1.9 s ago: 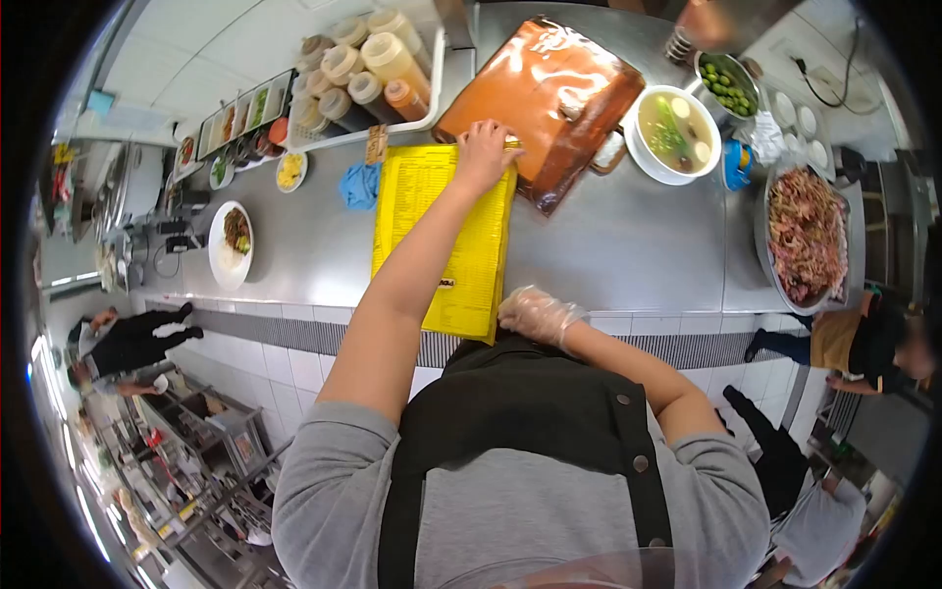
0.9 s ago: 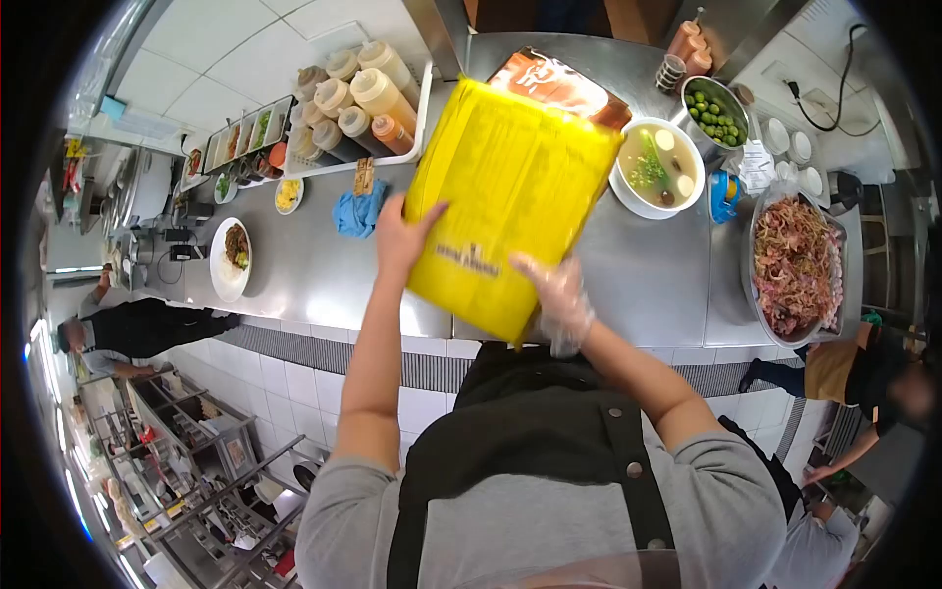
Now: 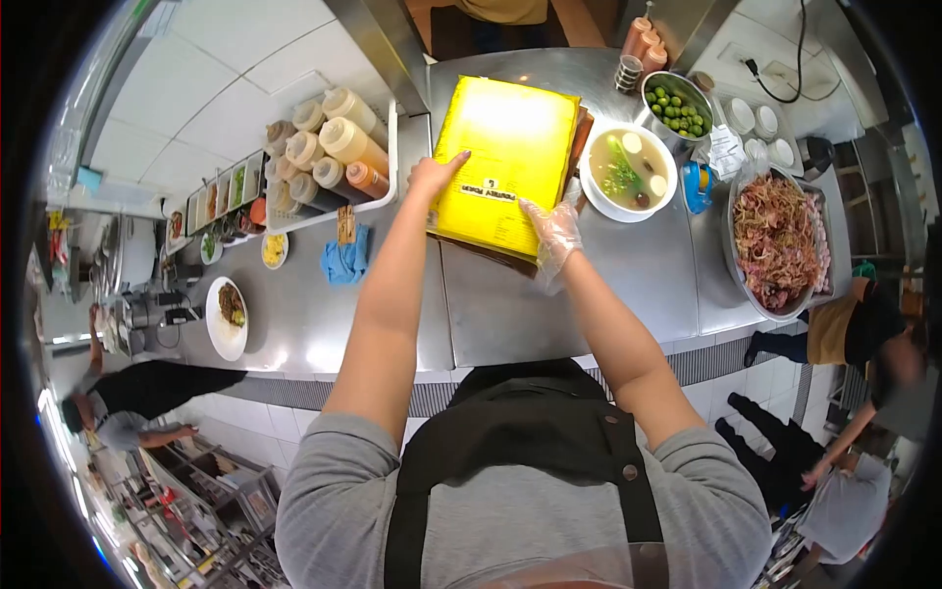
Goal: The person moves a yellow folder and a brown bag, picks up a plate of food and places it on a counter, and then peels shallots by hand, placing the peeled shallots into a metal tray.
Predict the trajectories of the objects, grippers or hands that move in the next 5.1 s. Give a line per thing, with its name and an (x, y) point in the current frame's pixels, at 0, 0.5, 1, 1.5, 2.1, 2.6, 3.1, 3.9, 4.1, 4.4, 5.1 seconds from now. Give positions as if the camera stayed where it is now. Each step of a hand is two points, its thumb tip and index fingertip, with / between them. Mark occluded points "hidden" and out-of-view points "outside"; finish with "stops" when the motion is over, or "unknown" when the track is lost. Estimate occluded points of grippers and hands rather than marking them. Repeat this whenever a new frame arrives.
yellow folder: (503, 163) (479, 243) (454, 384) (346, 495) (286, 436) (269, 367) (260, 339) (235, 312) hidden hidden hidden
brown bag: (578, 144) (551, 195) (483, 285) (329, 444) (279, 388) (277, 355) hidden hidden hidden hidden hidden
left hand: (469, 153)/(441, 165) (441, 240)/(427, 250) (450, 388)/(431, 385) (359, 491)/(350, 481) (300, 439)/(304, 442) (282, 367)/(283, 363) (257, 330)/(252, 325) (254, 332)/(254, 329) (275, 372)/(272, 368) (263, 421)/(264, 418) (236, 344)/(238, 329)
right hand: (523, 200)/(552, 188) (515, 273)/(520, 257) (511, 365)/(504, 345) (394, 466)/(390, 443) (311, 415)/(312, 404) (296, 344)/(299, 332) (275, 306)/(281, 298) (297, 314)/(299, 299) (323, 378)/(316, 356) (358, 442)/(367, 436) (423, 517)/(432, 513)

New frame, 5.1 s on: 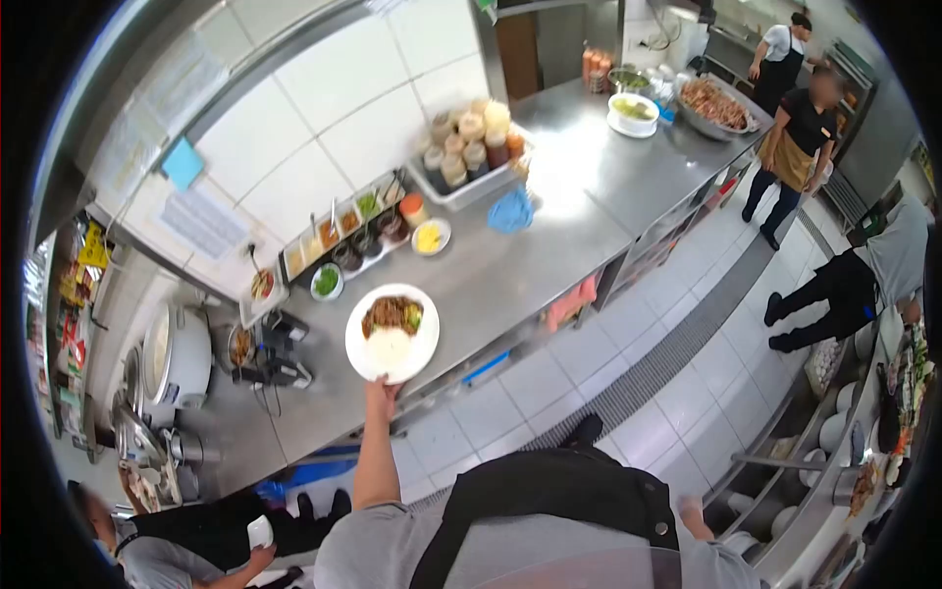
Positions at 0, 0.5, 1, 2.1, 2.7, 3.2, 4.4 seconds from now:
white plate of rice and meat: (391, 333) (563, 256) (588, 163) (564, 124) stops
white paper order slip: hidden hidden hidden (410, 1) (410, 1) (411, 12) (581, 103)
left hand: (386, 369)/(383, 358) (556, 293)/(555, 287) (597, 185)/(592, 183) (601, 186)/(610, 195) (613, 122)/(616, 129) (411, 1)/(398, 10) (568, 89)/(570, 89)
right hand: (673, 507)/(677, 500) (713, 388)/(715, 398) (718, 355)/(719, 349) (651, 128)/(649, 130) (641, 126)/(638, 127) (646, 129)/(644, 131) (761, 275)/(760, 276)

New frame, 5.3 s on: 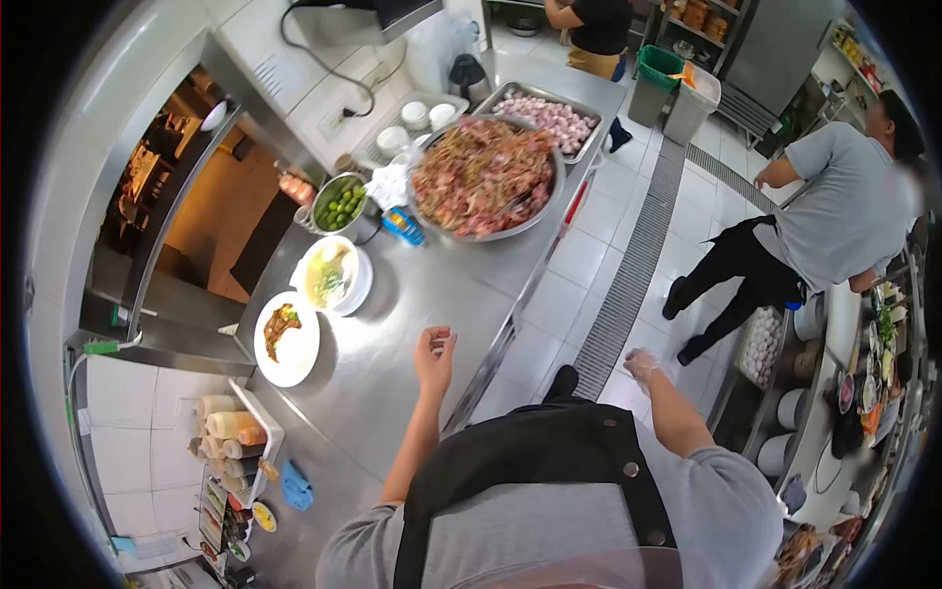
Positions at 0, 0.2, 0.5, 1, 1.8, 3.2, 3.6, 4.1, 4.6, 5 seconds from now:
small knife: hidden (517, 204) (517, 204) (517, 204) (520, 205) (518, 168) (528, 164) (525, 162) (506, 169) (512, 188)
left hand: (455, 332)/(448, 325) (525, 276)/(521, 266) (538, 133)/(530, 124) (526, 103)/(520, 99) (512, 128)/(505, 128) (501, 188)/(500, 174) (517, 186)/(516, 187) (514, 179)/(505, 175) (497, 163)/(491, 162) (505, 176)/(497, 175)
right hand: (624, 362)/(626, 359) (659, 339)/(659, 336) (664, 259)/(661, 256) (621, 200)/(615, 197) (535, 179)/(530, 181) (519, 154)/(523, 154) (533, 156)/(527, 154) (529, 150)/(516, 142) (519, 149)/(499, 147) (516, 164)/(498, 166)

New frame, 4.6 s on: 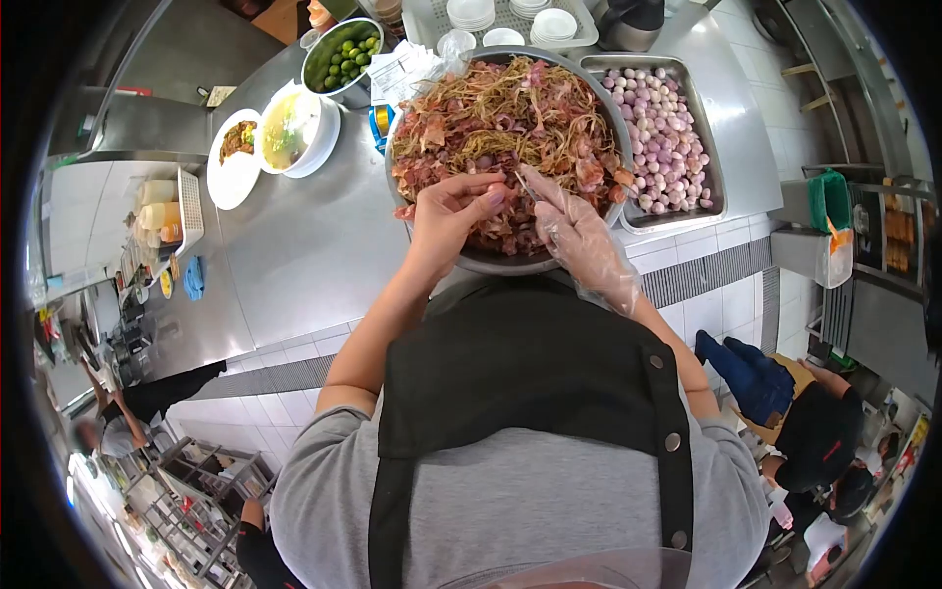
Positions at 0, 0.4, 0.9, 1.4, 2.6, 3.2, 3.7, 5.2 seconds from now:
small knife: (527, 186) (517, 208) (534, 185) (528, 185) (514, 213) (518, 193) (552, 178) (517, 200)
left hand: (498, 192)/(502, 175) (504, 205)/(502, 191) (515, 190)/(513, 175) (484, 206)/(490, 178) (499, 215)/(497, 196) (502, 193)/(498, 172) (491, 192)/(498, 165) (501, 206)/(499, 191)
right hand: (539, 207)/(529, 168) (523, 213)/(507, 186) (532, 184)/(517, 169) (535, 199)/(521, 154) (526, 226)/(512, 180) (522, 206)/(507, 170) (546, 183)/(531, 152) (535, 213)/(509, 184)

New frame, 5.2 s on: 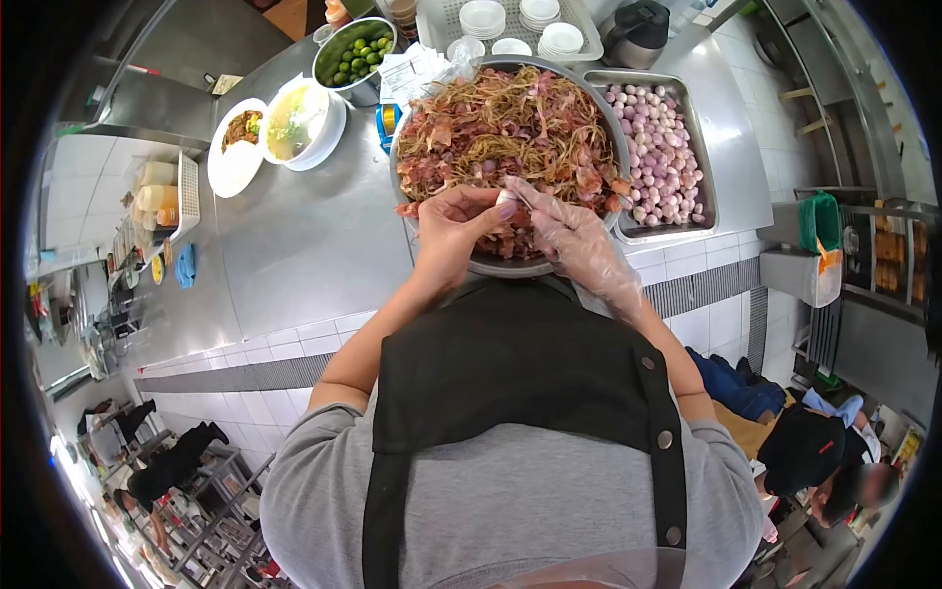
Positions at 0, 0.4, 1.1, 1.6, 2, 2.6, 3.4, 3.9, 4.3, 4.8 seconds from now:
small knife: (520, 200) (527, 199) (531, 213) (528, 220) (532, 200) hidden hidden hidden hidden hidden
left hand: (504, 205)/(502, 192) (500, 198)/(505, 182) (508, 207)/(509, 190) (512, 216)/(510, 198) (501, 196)/(504, 184) (503, 196)/(510, 188) (518, 204)/(519, 179) (519, 215)/(521, 190) (514, 210)/(516, 187) (508, 214)/(509, 190)
right hand: (538, 213)/(514, 185) (542, 213)/(519, 186) (545, 219)/(528, 176) (545, 237)/(522, 202) (544, 210)/(524, 179) (541, 217)/(540, 175) (556, 211)/(567, 174) (539, 200)/(541, 195) (539, 204)/(541, 199) (545, 212)/(547, 186)

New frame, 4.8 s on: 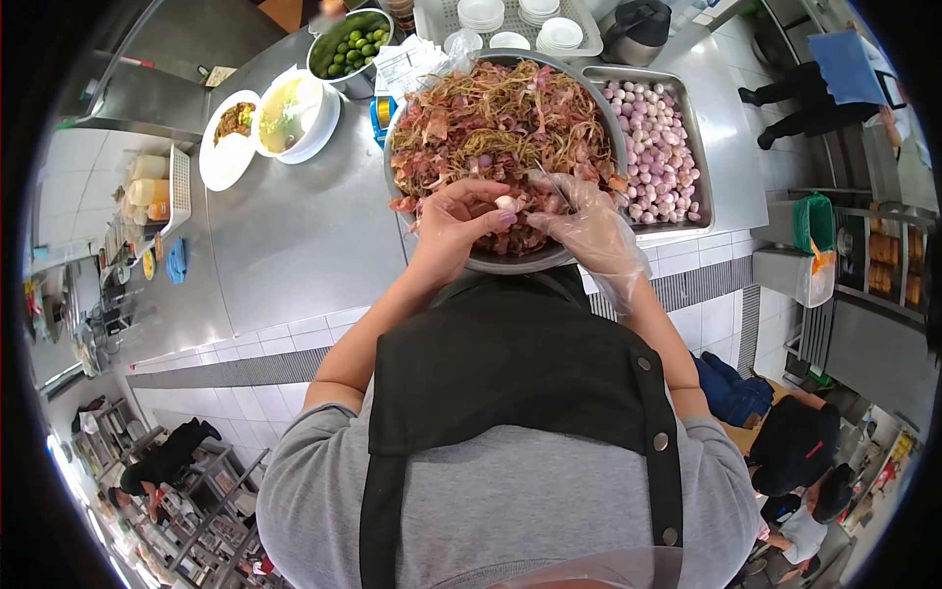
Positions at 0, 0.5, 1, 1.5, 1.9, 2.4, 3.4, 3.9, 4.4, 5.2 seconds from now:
small knife: hidden hidden hidden (525, 219) (517, 210) (534, 202) (532, 238) (574, 342) (514, 485) hidden
left hand: (505, 210)/(506, 186) (509, 213)/(511, 189) (501, 211)/(502, 187) (503, 214)/(503, 193) (499, 214)/(499, 194) (495, 205)/(500, 182) (664, 147)/(677, 126) (529, 225)/(525, 221) (530, 206)/(517, 183) (549, 204)/(542, 174)
right hand: (542, 209)/(545, 182) (528, 201)/(531, 202) (535, 216)/(537, 185) (529, 233)/(511, 191) (526, 223)/(508, 194) (538, 208)/(527, 174) (544, 263)/(552, 225) (568, 359)/(580, 340) (507, 492)/(514, 483) (399, 459)/(395, 457)

